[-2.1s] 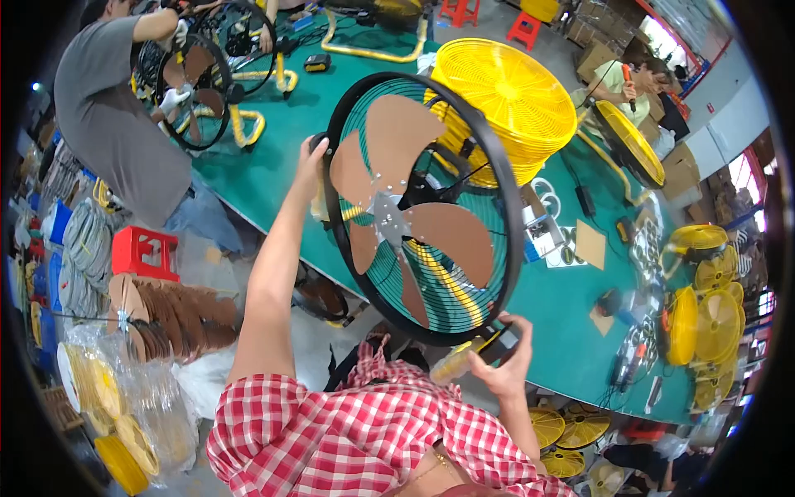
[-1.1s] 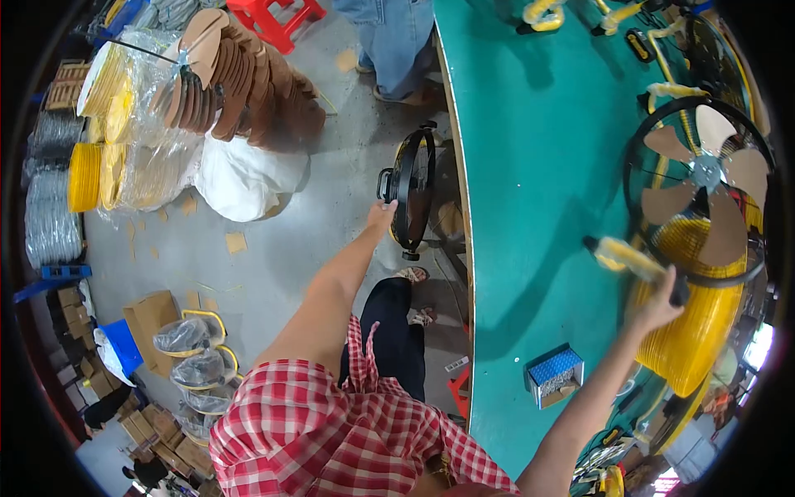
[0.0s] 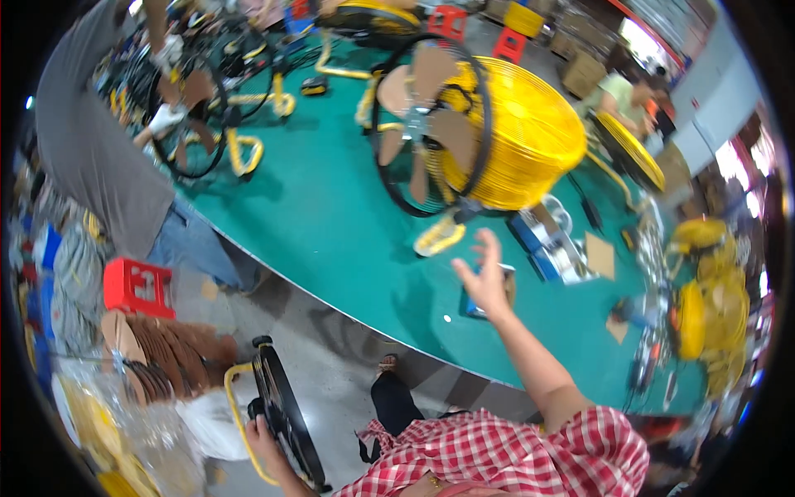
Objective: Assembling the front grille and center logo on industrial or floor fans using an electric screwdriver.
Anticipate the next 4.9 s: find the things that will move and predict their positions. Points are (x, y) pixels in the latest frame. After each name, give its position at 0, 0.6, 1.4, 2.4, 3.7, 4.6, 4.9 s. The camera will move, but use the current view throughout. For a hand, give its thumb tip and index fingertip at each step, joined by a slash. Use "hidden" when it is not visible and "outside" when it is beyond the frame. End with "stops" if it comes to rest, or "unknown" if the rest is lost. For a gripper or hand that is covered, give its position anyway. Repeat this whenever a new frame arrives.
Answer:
black floor fan with yellow stand: (283, 416) (631, 482) (611, 330) (621, 350) (613, 352) (643, 367) (643, 367)
yellow front fan grille: (691, 319) (691, 319) (691, 319) (691, 319) (697, 322) (719, 308) (695, 313)
left hand: (256, 417)/(262, 428) outside (686, 274)/(677, 276) (630, 260)/(605, 270) (624, 308)/(621, 295) (708, 316)/(710, 305) (684, 341)/(688, 317)
right hand: (456, 264)/(484, 231) (591, 410)/(623, 366) (652, 388)/(645, 384) (671, 325)/(654, 339) (686, 331)/(687, 333) (722, 352)/(722, 341) (708, 343)/(706, 332)

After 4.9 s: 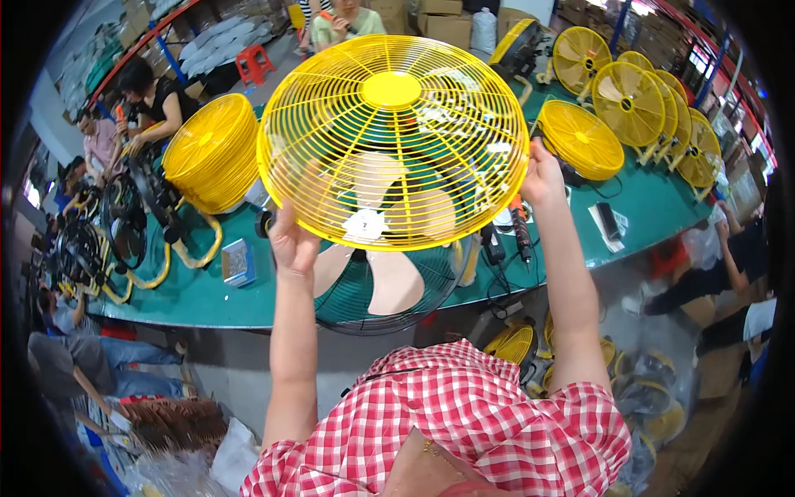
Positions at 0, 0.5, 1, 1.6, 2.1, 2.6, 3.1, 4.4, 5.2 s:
yellow front fan grille: (393, 137) (356, 170) (348, 199) (367, 224) (363, 210) (377, 214) (375, 231) (376, 250) (373, 251)
left hand: (280, 201)/(293, 169) (260, 228)/(292, 187) (313, 257)/(317, 220) (282, 277)/(285, 230) (238, 249)/(270, 219) (273, 258)/(285, 231) (312, 269)/(284, 275) (309, 290)/(282, 291) (302, 290)/(275, 289)
right hand: (538, 139)/(515, 130) (482, 215)/(476, 177) (493, 229)/(458, 203) (520, 191)/(493, 187) (490, 157)/(474, 159) (475, 130)/(465, 135) (435, 143)/(447, 143) (412, 151)/(422, 141) (406, 149)/(417, 143)

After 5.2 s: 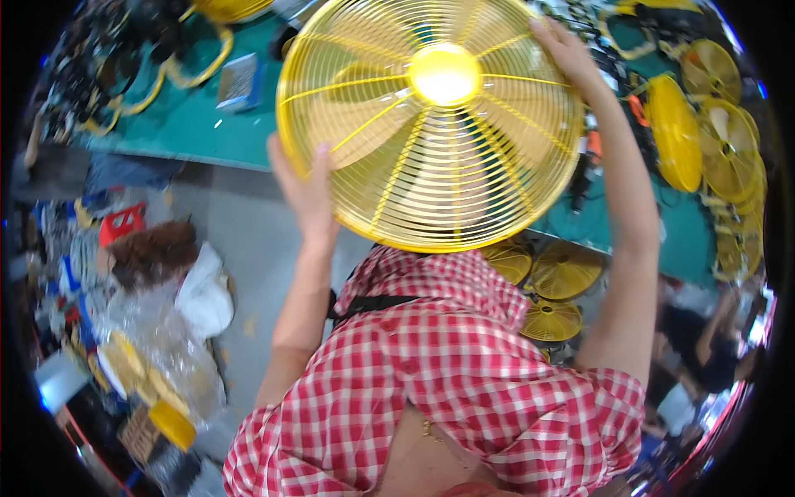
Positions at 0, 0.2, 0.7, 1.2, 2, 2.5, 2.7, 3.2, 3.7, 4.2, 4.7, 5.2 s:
black floor fan with yellow stand: (431, 122) (438, 111) (402, 106) (407, 124) stops
yellow front fan grille: (431, 118) (433, 108) (401, 107) (406, 123) stops
orange electric screwdriver: (586, 166) (586, 166) (582, 165) (684, 243) (666, 430) (653, 466) (654, 464) (464, 478) (482, 376) (431, 449) (376, 450) (398, 431)
small blue box of screws: (238, 82) (238, 82) (238, 82) (212, 95) (265, 109) (257, 109) stops
left hand: (323, 148)/(283, 136) (283, 161)/(266, 148) (225, 181)/(245, 160) (232, 111)/(222, 103) (291, 111)/(288, 106) (266, 92)/(272, 94) (235, 102)/(244, 101) (325, 265)/(335, 257) (338, 256)/(351, 251) (348, 282)/(359, 276) (356, 300)/(368, 298) (367, 281)/(382, 284)
right hand: (534, 24)/(541, 22) (615, 49)/(608, 47) (569, 169)/(587, 162) (690, 236)/(696, 217) (664, 419)/(713, 349) (650, 448)/(709, 372) (659, 446)/(717, 372) (529, 456)/(628, 344) (514, 328)/(564, 244) (504, 446)/(596, 320) (454, 466)/(536, 367) (380, 437)/(431, 419)

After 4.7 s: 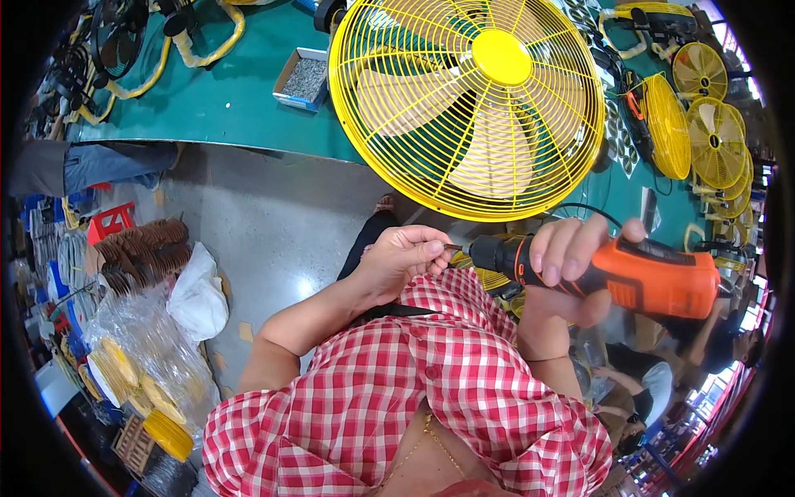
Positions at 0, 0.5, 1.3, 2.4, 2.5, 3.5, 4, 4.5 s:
black floor fan with yellow stand: (467, 99) (467, 99) (467, 99) (470, 89) (470, 86) (480, 69) stops
yellow front fan grille: (468, 97) (468, 97) (468, 97) (472, 88) (473, 85) (483, 70) stops
orange electric screwdriver: (599, 268) (565, 301) (541, 262) (621, 112) (621, 109) (713, 112) (690, 35) (663, 36)
left hand: (438, 244)/(447, 242) (440, 229)/(452, 233) (432, 211)/(431, 214) (468, 155)/(466, 155) (466, 160)/(464, 160) (465, 22)/(473, 26) (503, 15)/(513, 25) (504, 16)/(505, 25)
right hand: (611, 314)/(639, 214) (522, 339)/(588, 276) (464, 265)/(499, 215) (618, 92)/(614, 101) (617, 92)/(614, 101) (733, 117)/(728, 95) unknown

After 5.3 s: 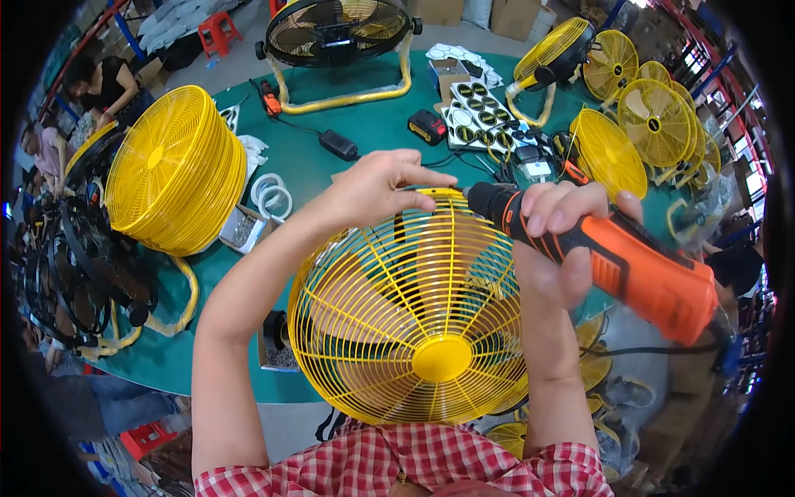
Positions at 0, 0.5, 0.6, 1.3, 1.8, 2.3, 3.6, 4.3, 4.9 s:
orange electric screwdriver: (596, 258) (587, 240) (585, 239) (557, 248) (537, 258) (562, 185) (373, 389) (372, 339) (345, 286)
left hand: (422, 207)/(449, 180) (421, 224)/(447, 189) (422, 225)/(446, 190) (425, 245)/(421, 182) (435, 238)/(410, 205) (356, 157)/(364, 167) (302, 312)/(316, 307) (322, 268)/(325, 261) (325, 235)/(333, 251)
right hand: (588, 266)/(629, 183) (573, 269)/(612, 172) (566, 275)/(609, 174) (496, 257)/(556, 186) (457, 242)/(495, 196) (520, 182)/(548, 117) (390, 425)/(387, 285) (358, 351)/(373, 243) (304, 276)/(303, 219)

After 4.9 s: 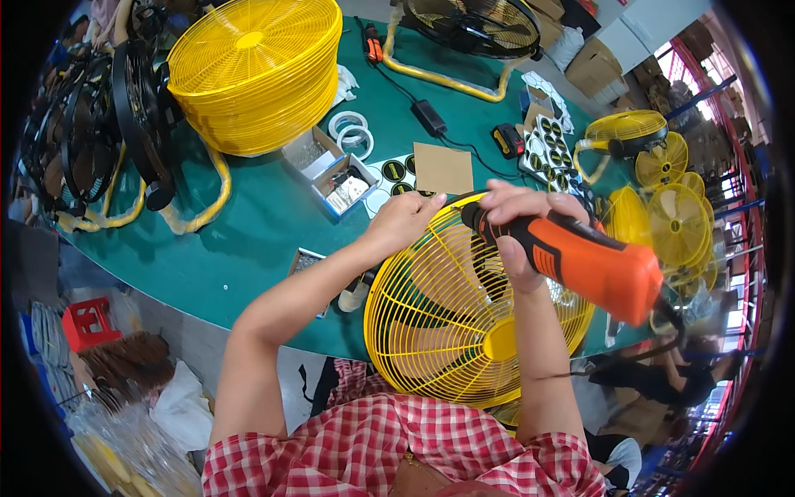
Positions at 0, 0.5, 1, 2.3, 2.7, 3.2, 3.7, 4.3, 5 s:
orange electric screwdriver: (565, 255) (565, 197) (528, 164) (518, 278) (484, 279) (447, 281) (454, 280) (496, 389) (468, 398)
left hand: (443, 198)/(432, 214) (427, 194)/(429, 209) (356, 203)/(367, 203) (367, 315)/(379, 303) (372, 294)/(374, 281) (343, 293)/(355, 286) (333, 320)/(345, 303) (360, 358)/(367, 344) (374, 374)/(373, 368)
right hand: (501, 232)/(561, 193) (533, 185)/(558, 151) (534, 144)/(535, 138) (526, 296)/(521, 205) (416, 300)/(438, 230) (375, 298)/(376, 259) (392, 304)/(395, 250) (486, 409)/(492, 336) (433, 418)/(420, 377)

